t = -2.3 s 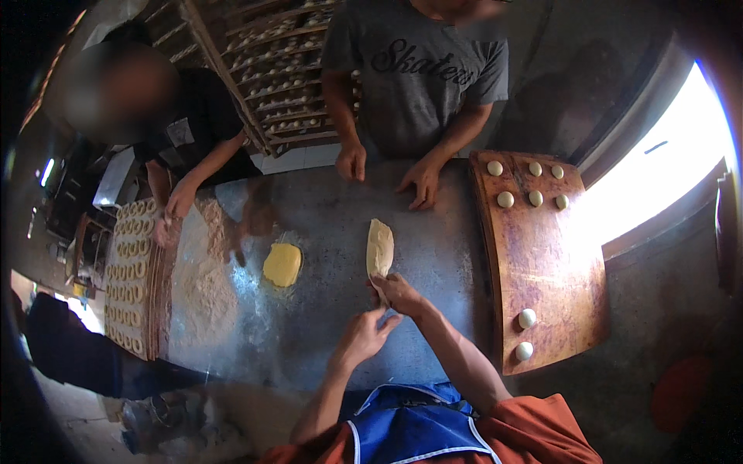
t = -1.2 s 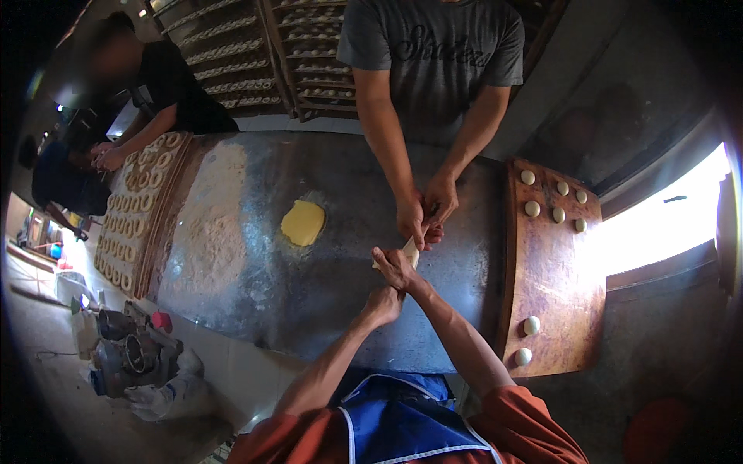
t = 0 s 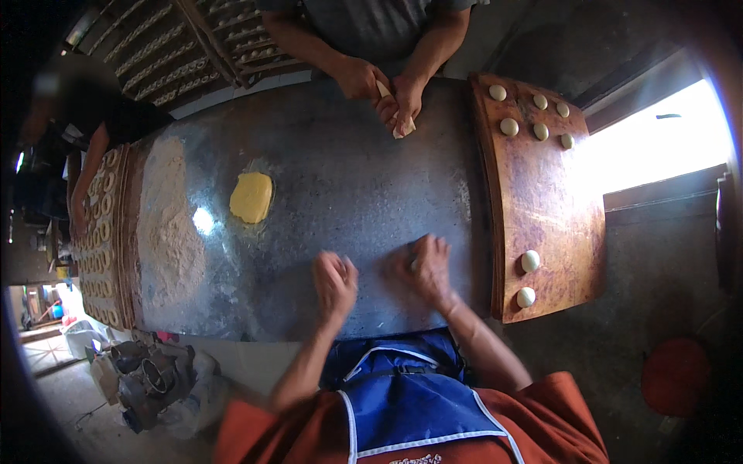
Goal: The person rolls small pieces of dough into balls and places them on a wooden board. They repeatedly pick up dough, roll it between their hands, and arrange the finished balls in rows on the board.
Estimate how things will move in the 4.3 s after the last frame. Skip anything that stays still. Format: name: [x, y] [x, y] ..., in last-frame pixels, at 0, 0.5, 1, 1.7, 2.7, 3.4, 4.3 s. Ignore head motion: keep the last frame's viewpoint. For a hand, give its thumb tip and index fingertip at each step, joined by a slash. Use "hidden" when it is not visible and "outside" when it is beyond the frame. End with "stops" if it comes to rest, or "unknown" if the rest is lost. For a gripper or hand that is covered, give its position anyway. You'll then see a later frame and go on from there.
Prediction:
small dough ball: hidden [337, 298] [294, 262] [282, 264] [278, 298] [328, 290] [328, 290]
small dough ball: [414, 266] [413, 297] [430, 256] hidden [440, 291] [446, 293] [442, 288]
left hand: [353, 260]/[338, 263] [348, 296]/[335, 290] [307, 251]/[294, 248] [293, 253]/[281, 251] [286, 310]/[277, 281] [397, 311]/[399, 283] [359, 206]/[365, 193]
right hand: [400, 262]/[416, 248] [403, 302]/[413, 284] [414, 260]/[432, 238] [408, 256]/[422, 250] [433, 285]/[438, 280] [439, 296]/[441, 285] [434, 290]/[440, 278]

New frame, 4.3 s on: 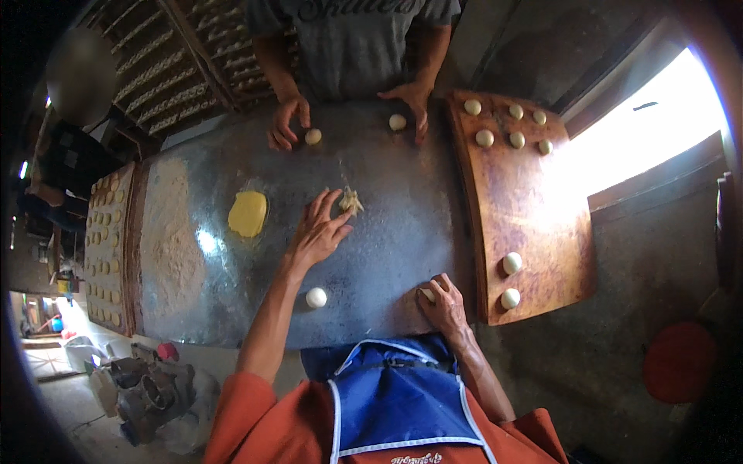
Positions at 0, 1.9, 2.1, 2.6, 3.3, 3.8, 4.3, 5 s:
small dough ball: [316, 298] [277, 298] [278, 313] [277, 315] [568, 264] [516, 264] [391, 274] [291, 289]
small dough ball: [427, 296] [429, 282] [435, 297] [481, 306] [557, 320] [498, 314] [432, 303] [416, 292]
left hand: [344, 222]/[349, 209] [285, 290]/[276, 289] [290, 307]/[283, 306] [289, 322]/[272, 300] [547, 273]/[576, 246] [497, 284]/[518, 256] [382, 286]/[386, 262] [299, 287]/[285, 281]
right hand: [420, 299]/[425, 287] [423, 272]/[426, 268] [423, 289]/[427, 285] [421, 304]/[428, 299] [544, 323]/[575, 308] [524, 302]/[545, 280] [447, 312]/[444, 293] [405, 294]/[414, 279]

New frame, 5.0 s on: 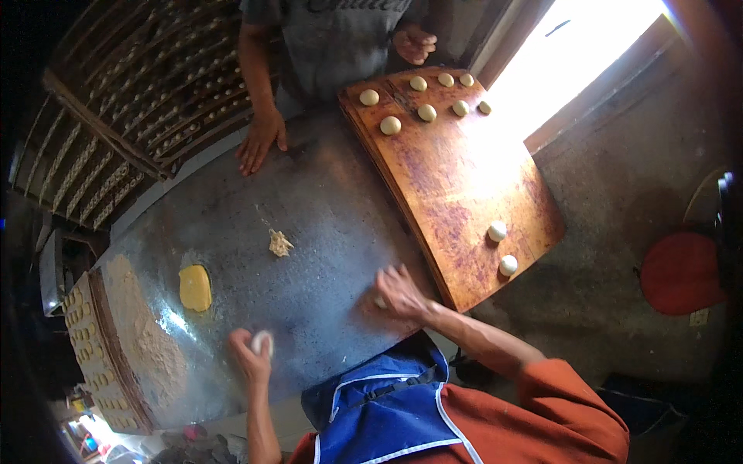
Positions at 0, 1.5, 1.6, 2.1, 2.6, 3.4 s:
small dough ball: [261, 342] [269, 367] [269, 368] [433, 251] [467, 236] [467, 236]
small dough ball: [381, 300] hidden hidden hidden [482, 274] [482, 274]
left hand: [269, 337]/[254, 336] [271, 362]/[265, 355] [274, 373]/[272, 362] [420, 269]/[448, 233] [463, 264]/[471, 227] [304, 355]/[309, 328]
right hand: [370, 308]/[372, 290] [375, 303]/[380, 298] [388, 303]/[393, 298] [405, 318]/[402, 303] [476, 299]/[510, 258] [351, 425]/[292, 385]

